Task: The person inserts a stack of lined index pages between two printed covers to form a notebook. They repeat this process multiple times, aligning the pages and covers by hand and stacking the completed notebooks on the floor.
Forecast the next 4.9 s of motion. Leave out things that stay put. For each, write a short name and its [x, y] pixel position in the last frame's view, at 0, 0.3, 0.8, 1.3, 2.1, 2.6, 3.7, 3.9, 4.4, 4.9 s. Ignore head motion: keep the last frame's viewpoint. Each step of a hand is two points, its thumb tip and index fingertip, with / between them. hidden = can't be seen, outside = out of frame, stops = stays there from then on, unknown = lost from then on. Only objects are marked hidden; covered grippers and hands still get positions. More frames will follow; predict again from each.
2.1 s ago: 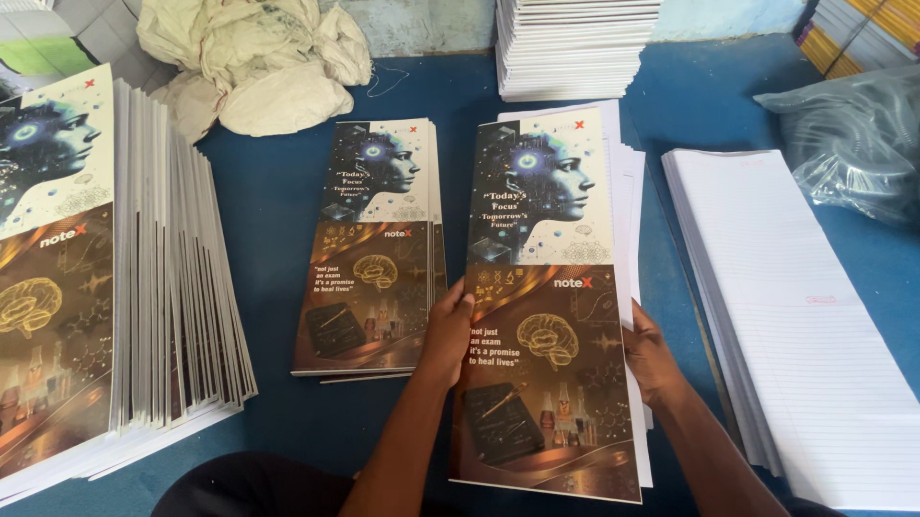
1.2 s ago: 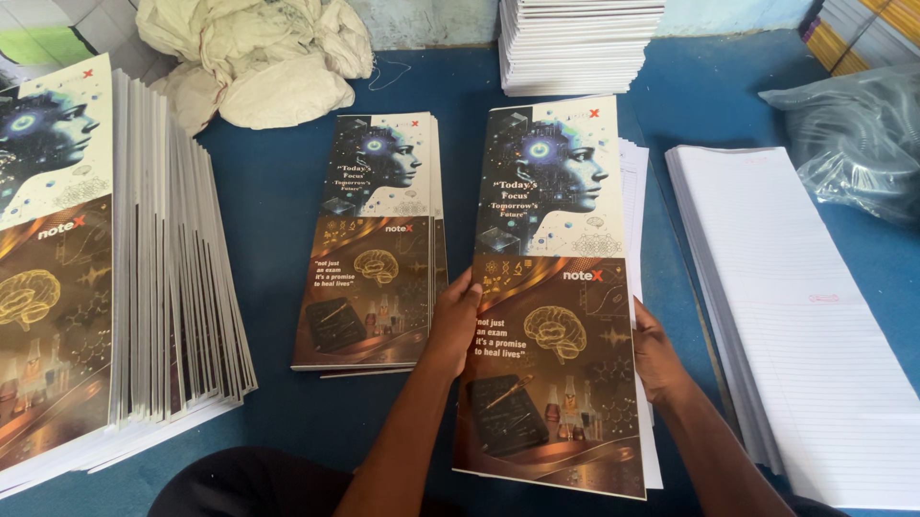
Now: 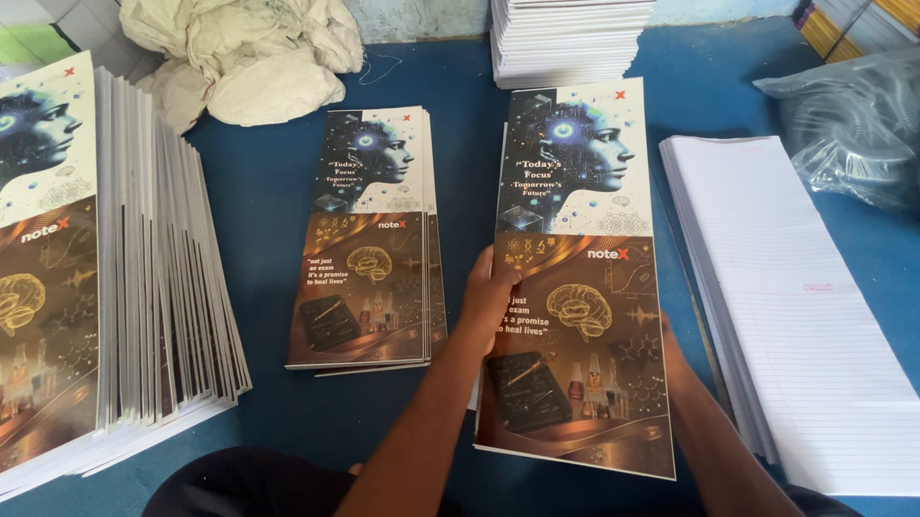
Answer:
assembled noteX notebook: [576, 258] [567, 273] [565, 292] [563, 294] [542, 252] [409, 206] [67, 237] [55, 246] [81, 256] [81, 264]
left hand: [518, 268]/[511, 247] [515, 292]/[504, 261] [511, 309]/[500, 281] [514, 306]/[501, 278] [479, 254]/[457, 217] [331, 211]/[315, 174] outside outside outside [7, 290]/outside
right hand: [623, 307]/[612, 305] [609, 323]/[604, 302] [613, 320]/[604, 310] [604, 322]/[610, 316] [585, 289]/[590, 275] [452, 238]/[453, 218] [101, 243]/[127, 210] [85, 252]/[119, 220] [104, 272]/[152, 241] [85, 275]/[148, 243]

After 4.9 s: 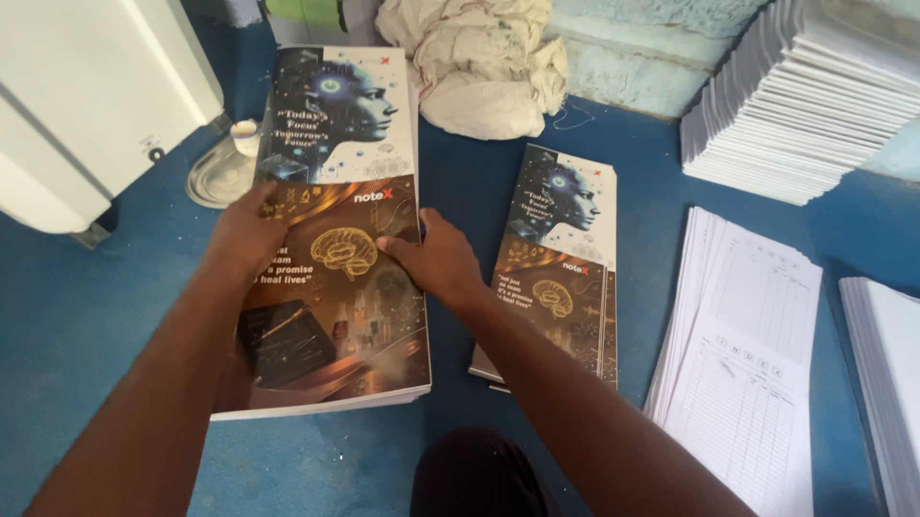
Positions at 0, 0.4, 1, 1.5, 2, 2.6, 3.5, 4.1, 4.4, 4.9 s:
assembled noteX notebook: [333, 220] [326, 213] [313, 195] stops
folded index sheet: [750, 352] [750, 352] [750, 352] [750, 352] [750, 352] [750, 352] [753, 377] [755, 372] [753, 370] [709, 358]
left hand: [280, 223]/[268, 181] [283, 218]/[269, 175] [564, 235]/[567, 192] [656, 335]/[649, 297] [676, 431]/[686, 401] [660, 475]/[669, 446] [675, 428]/[650, 432] [675, 440]/[658, 430] [680, 436]/[653, 432] [622, 391]/[612, 378]
right hand: [378, 240]/[408, 225] [489, 226]/[503, 216] [641, 296]/[641, 279] [702, 364]/[704, 347] [734, 465]/[755, 440] [764, 475]/[783, 470] [776, 483]/[785, 468] [801, 463]/[806, 452] [781, 471]/[763, 454] [787, 474]/[783, 466]

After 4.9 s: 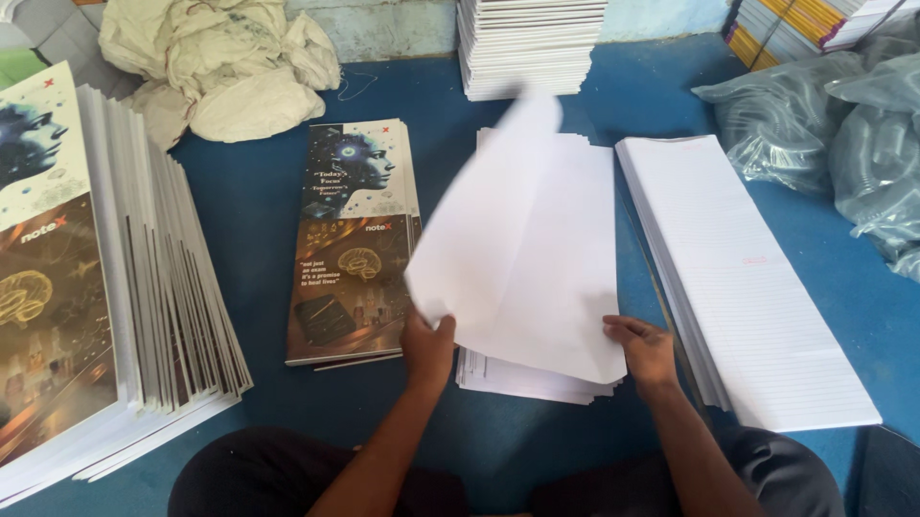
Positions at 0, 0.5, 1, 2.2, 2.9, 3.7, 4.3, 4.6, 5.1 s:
folded index sheet: [517, 256] [520, 262] [521, 262] [526, 266] [523, 266] [523, 266] [514, 264] [502, 271] [500, 261]
folded bundle of lined pages: [735, 266] [735, 266] [735, 266] [735, 266] [712, 270] [724, 266] [686, 236] [621, 251] [578, 263]
left hand: [449, 318]/[442, 310] [412, 326]/[391, 325] [415, 347]/[391, 330] [424, 338]/[409, 329] [423, 335]/[410, 326] [422, 319]/[425, 309] [419, 306]/[421, 289] [422, 308]/[425, 287] [470, 307]/[473, 290]
right hand: [609, 327]/[609, 322] [616, 334]/[615, 327] [626, 332]/[623, 326] [670, 303]/[689, 284] [704, 298]/[780, 306] [763, 280]/[776, 281] [726, 237]/[729, 219] [662, 255]/[661, 241] [613, 281]/[616, 264]

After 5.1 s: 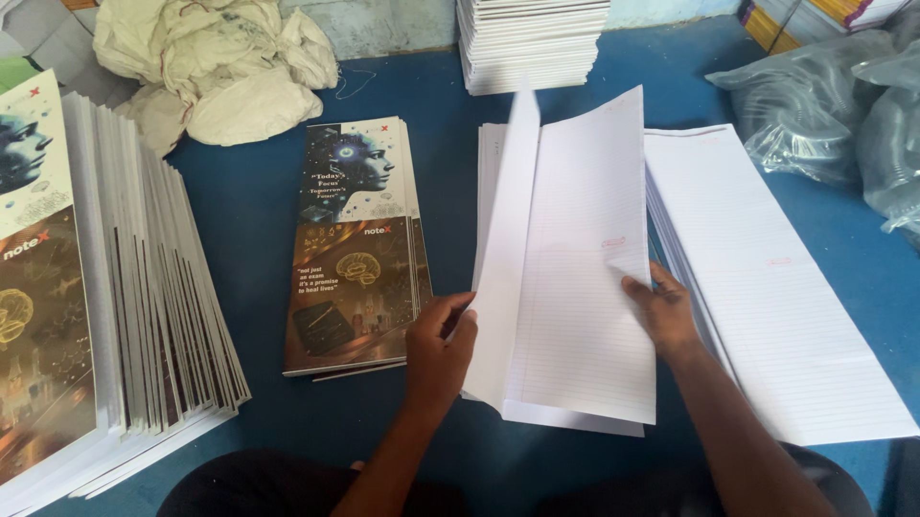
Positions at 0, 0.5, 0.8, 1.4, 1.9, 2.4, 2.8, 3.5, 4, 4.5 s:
folded index sheet: [503, 266] [539, 268] [574, 271] [574, 261] [571, 263] [569, 252] [570, 251] [570, 254] [584, 232] [574, 232]
folded bundle of lined pages: [586, 264] [598, 281] hidden hidden hidden hidden hidden hidden hidden hidden
left hand: [472, 314]/[475, 297] [456, 312]/[464, 317] [456, 321]/[462, 316] [492, 249]/[500, 249] [497, 238]/[509, 241] [492, 230]/[502, 236] [491, 228]/[503, 233] [525, 232]/[525, 239] [550, 230]/[546, 221] [540, 235]/[534, 225]
right hand: [625, 282]/[628, 264] [613, 282]/[617, 265] [616, 291]/[616, 267] [639, 275]/[623, 260] [626, 277]/[617, 258] [620, 280]/[611, 267] [627, 280]/[615, 267] [614, 285]/[608, 271] [639, 264]/[612, 261] [638, 273]/[611, 272]

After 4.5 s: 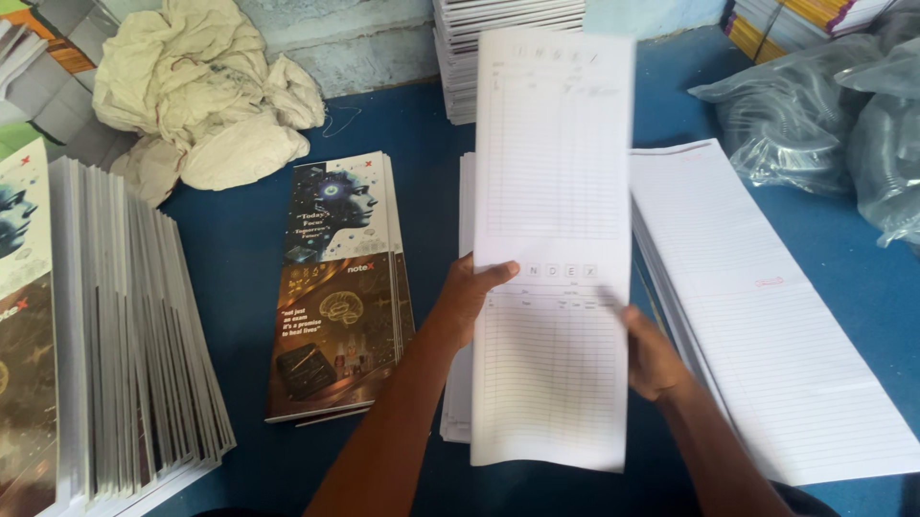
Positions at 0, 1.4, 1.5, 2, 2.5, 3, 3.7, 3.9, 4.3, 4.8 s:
folded index sheet: [553, 261] [546, 311] [547, 311] [549, 310] [550, 308] [548, 309] [547, 302] stops
left hand: [516, 268]/[514, 256] [504, 368]/[493, 364] [505, 366]/[495, 362] [507, 363]/[503, 358] [509, 362]/[505, 358] [507, 365]/[501, 360] [420, 330]/[417, 331] [407, 341]/[362, 324] [420, 361]/[377, 343] [394, 301]/[391, 316]
right hand: [620, 302]/[599, 298] [575, 336]/[585, 333] [583, 341]/[594, 346] [585, 392]/[591, 400] [587, 387]/[597, 368] [583, 361]/[591, 357] [585, 357]/[592, 327] stops

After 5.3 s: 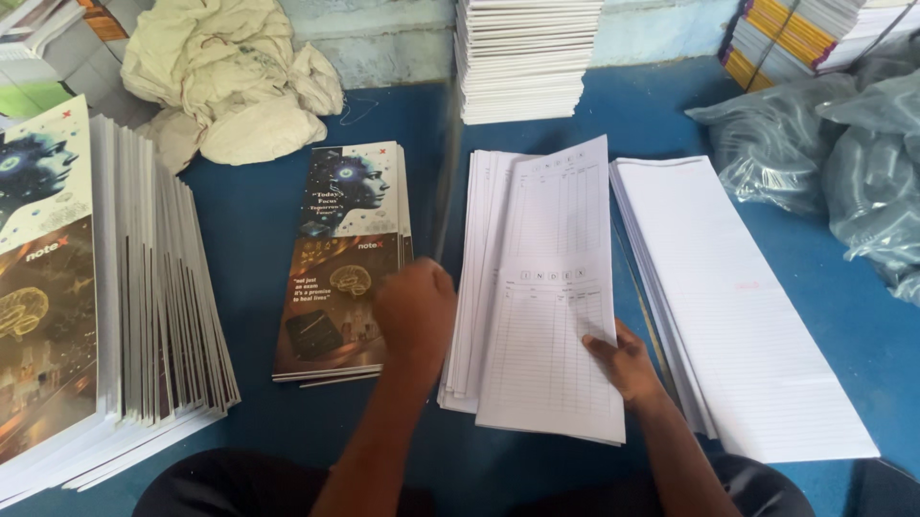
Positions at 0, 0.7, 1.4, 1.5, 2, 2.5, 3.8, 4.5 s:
folded index sheet: [555, 284] [597, 273] [665, 240] [667, 235] [619, 243] [579, 265] hidden hidden
printed noteX cover: [447, 230] [488, 247] [493, 258] [492, 257] [489, 251] [502, 254] [521, 261] [524, 254]
left hand: [438, 266]/[436, 277] [514, 299]/[507, 311] [534, 315]/[525, 325] [535, 318]/[526, 326] [530, 314]/[522, 324] [545, 320]/[534, 329] [452, 269]/[463, 260] [453, 261]/[465, 254]
right hand: [586, 338]/[589, 318] [625, 329]/[634, 300] [692, 304]/[699, 280] [695, 304]/[700, 278] [645, 303]/[650, 281] [582, 315]/[580, 300] [575, 321]/[573, 294] [574, 328]/[568, 301]

